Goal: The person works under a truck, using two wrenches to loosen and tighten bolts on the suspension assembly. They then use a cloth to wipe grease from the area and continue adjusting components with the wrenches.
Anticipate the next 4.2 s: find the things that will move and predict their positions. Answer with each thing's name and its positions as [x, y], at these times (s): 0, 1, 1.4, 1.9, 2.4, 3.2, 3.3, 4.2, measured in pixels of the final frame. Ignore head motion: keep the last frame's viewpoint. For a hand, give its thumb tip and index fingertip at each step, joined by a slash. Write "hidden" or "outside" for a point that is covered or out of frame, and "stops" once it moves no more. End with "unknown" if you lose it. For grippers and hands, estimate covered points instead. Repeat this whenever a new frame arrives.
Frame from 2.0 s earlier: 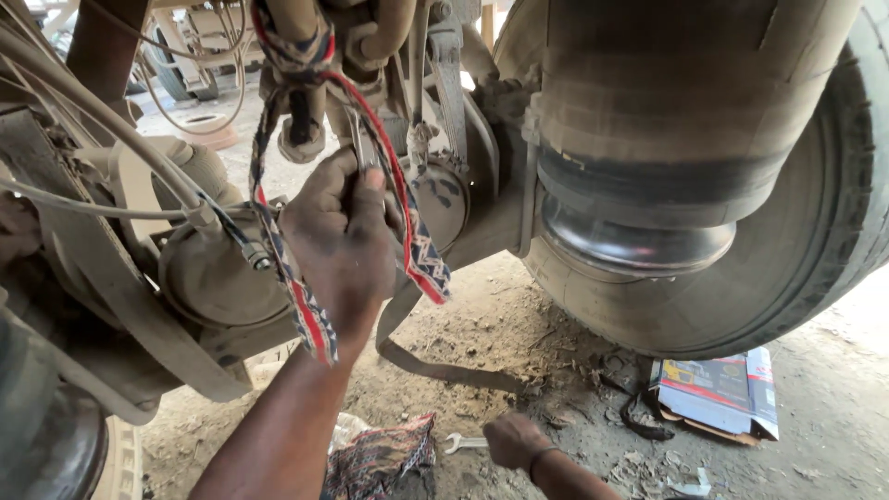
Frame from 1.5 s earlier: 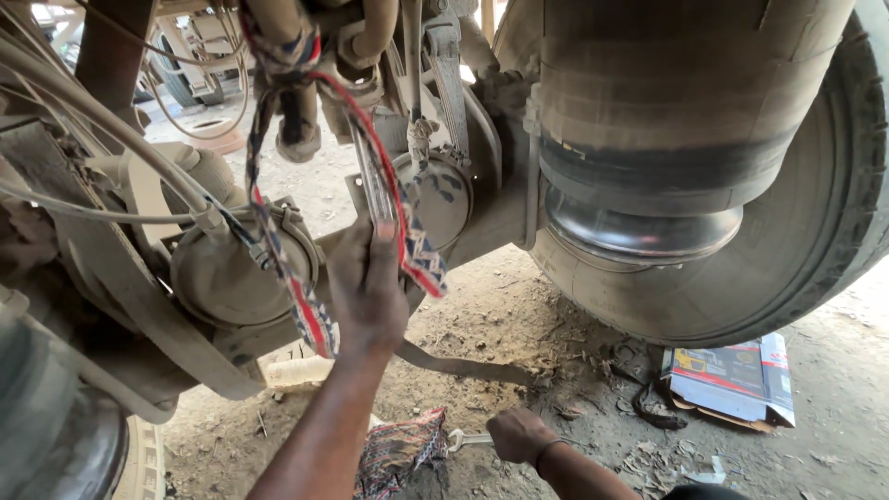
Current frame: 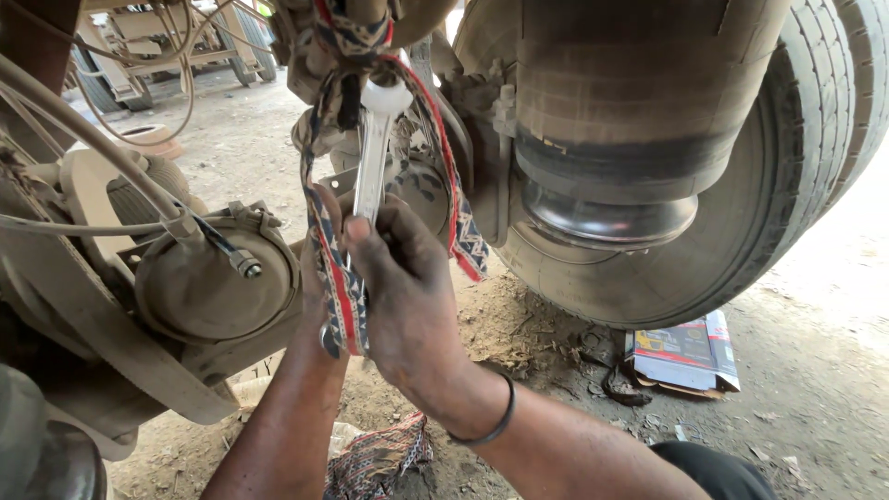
dull steel open-end wrench: hidden [353, 168] [370, 174] [371, 139] [366, 142] [378, 144] [379, 144] [380, 131]
shiny chrome open-end wrench: [368, 194] [370, 224] [397, 170] [388, 161] [397, 150] [354, 176] [343, 182] [285, 160]
left hand: [319, 190]/[383, 202] [254, 199]/[376, 212] [283, 187]/[381, 216] [313, 204]/[389, 191] [345, 190]/[387, 201] [319, 201]/[361, 198] [302, 214]/[354, 207] [281, 202]/[336, 161]
right hand: [360, 230]/[350, 236] [351, 243]/[344, 211] [385, 212]/[387, 209] [373, 179]/[384, 170] [377, 159]/[396, 186] [352, 183]/[337, 199] [343, 178]/[322, 195] [314, 132]/[281, 134]

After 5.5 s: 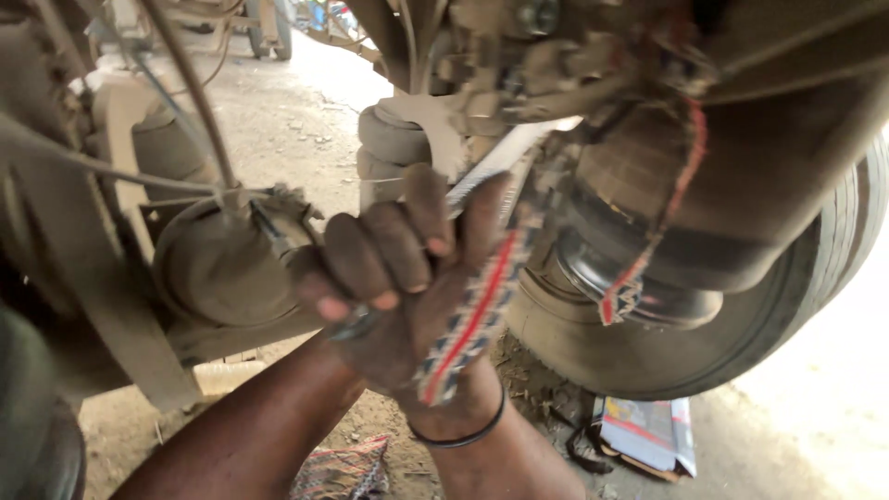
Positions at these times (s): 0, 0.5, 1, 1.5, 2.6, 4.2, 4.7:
shiny chrome open-end wrench: [461, 194] [486, 203] [486, 199] [474, 186] [523, 141] outside [432, 470]
left hand: [313, 273]/[355, 307] [454, 249]/[454, 254] [483, 250]/[483, 232] [487, 238]/[498, 220] [497, 197]/[513, 210] unknown
right hand: [510, 175]/[438, 260] [497, 187]/[453, 258] [507, 188]/[457, 253] [466, 176]/[420, 196] [360, 183]/[374, 182] outside [429, 471]/[432, 473]

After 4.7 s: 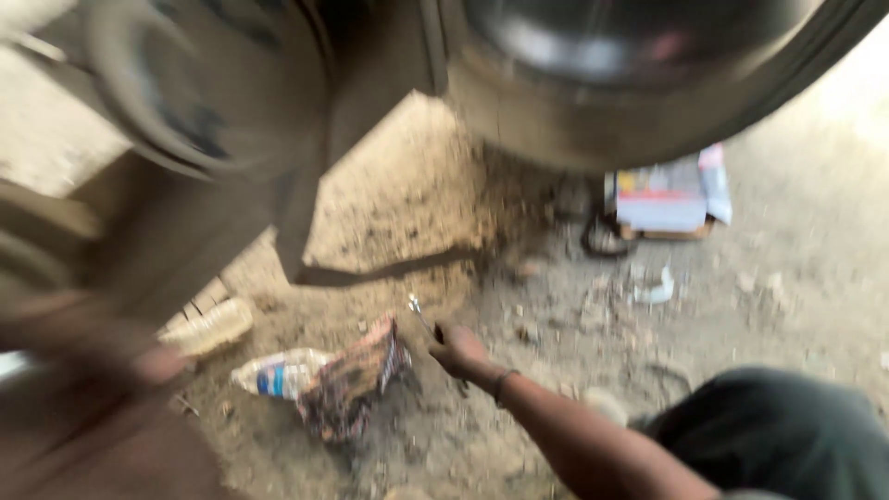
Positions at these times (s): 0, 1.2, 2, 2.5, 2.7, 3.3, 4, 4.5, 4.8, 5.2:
shiny chrome open-end wrench: [439, 342] outside outside [249, 53] [36, 7] [168, 100] hidden outside outside outside

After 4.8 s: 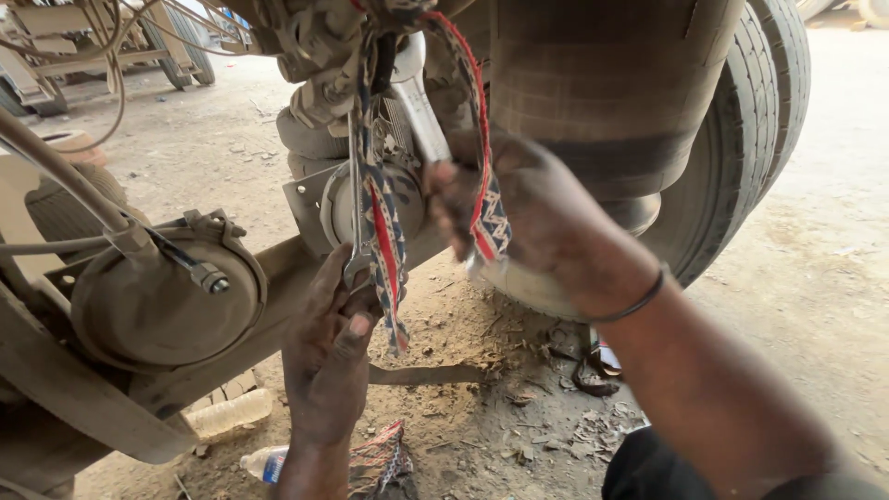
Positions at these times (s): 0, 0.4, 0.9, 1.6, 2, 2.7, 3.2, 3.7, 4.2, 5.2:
dull steel open-end wrench: [356, 192] [348, 191] hidden hidden hidden hidden [366, 182] [358, 185] [358, 173] [356, 183]
shiny chrome open-end wrench: [436, 153] [539, 71] [349, 208] [354, 193] [374, 182] [361, 183] [518, 29] [420, 177] [442, 135] [409, 175]
left hand: [359, 319]/[344, 248] [357, 318]/[344, 249] [356, 339]/[351, 278] [350, 334]/[355, 318] [359, 329]/[361, 264] [368, 314]/[367, 286] [348, 302]/[347, 245] [351, 309]/[352, 242] [349, 303]/[347, 240] [353, 309]/[350, 239]
right hand: [440, 175]/[433, 181] [541, 103]/[544, 92] [353, 191]/[330, 189] [349, 182]/[322, 172] [375, 187]/[357, 188] [357, 178]/[351, 177] [522, 65]/[518, 43] [420, 195]/[417, 190] [431, 154]/[449, 174] [416, 187]/[426, 184]

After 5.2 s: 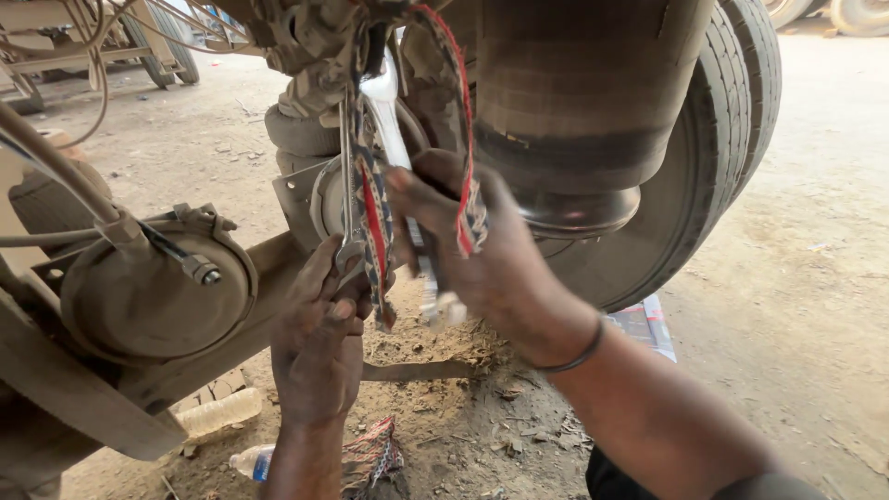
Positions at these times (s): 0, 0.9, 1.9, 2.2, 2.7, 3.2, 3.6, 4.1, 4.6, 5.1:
dull steel open-end wrench: [347, 181] [357, 177] [360, 175] [346, 174] [354, 179] [357, 189] [346, 193] [351, 195] [365, 197] [356, 200]
shiny chrome open-end wrench: [400, 174] hidden hidden [466, 160] [424, 159] [446, 209] [457, 236] [424, 99] [434, 100] [403, 103]
left hand: [344, 304]/[340, 236] [345, 306]/[342, 242] [344, 303]/[342, 237] [342, 298]/[333, 232] [341, 311]/[337, 238] [348, 318]/[346, 246] [351, 318]/[340, 241] [358, 319]/[342, 248] [361, 323]/[365, 267] [359, 328]/[359, 265]
right hand: [407, 185]/[417, 183] [554, 49]/[573, 31] [590, 20]/[591, 2] [474, 200]/[471, 192] [391, 151]/[410, 181] unknown

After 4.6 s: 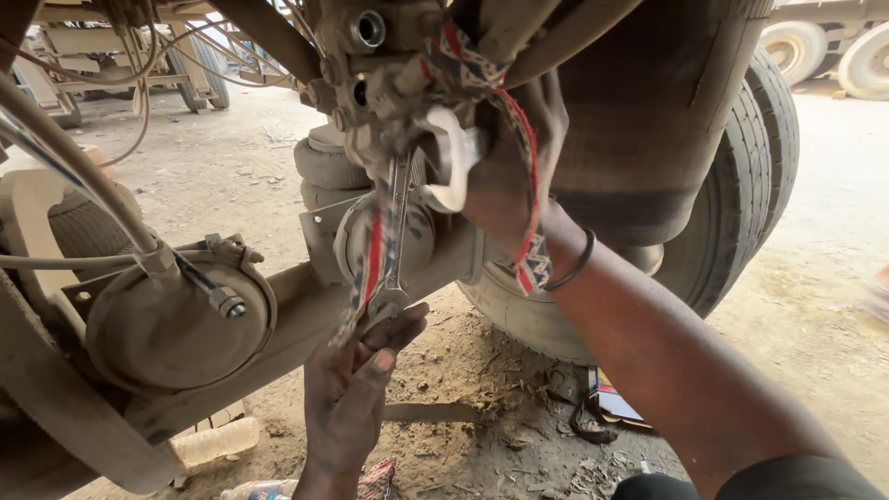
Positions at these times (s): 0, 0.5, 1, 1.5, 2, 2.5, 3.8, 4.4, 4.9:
dull steel open-end wrench: [397, 229] [389, 232] [388, 230] [394, 227] [386, 233] [389, 226] [392, 213] [359, 240] [355, 240]
shiny chrome open-end wrench: [472, 146] [444, 148] [444, 163] [455, 166] [435, 149] [460, 158] [435, 183] [463, 298] [486, 245]
left hand: [387, 352]/[392, 296] [385, 356]/[386, 294] [385, 354]/[384, 288] [381, 354]/[369, 278] [385, 357]/[373, 286] [381, 357]/[375, 288] [385, 354]/[372, 275] [374, 305]/[375, 300] [370, 325]/[374, 314]
right hand: [414, 129]/[441, 73] [386, 129]/[422, 70] [410, 120]/[433, 66] [396, 126]/[437, 57] [407, 121]/[443, 57] [411, 118]/[443, 60] [430, 167]/[476, 107] [457, 322]/[450, 338] [484, 261]/[465, 271]

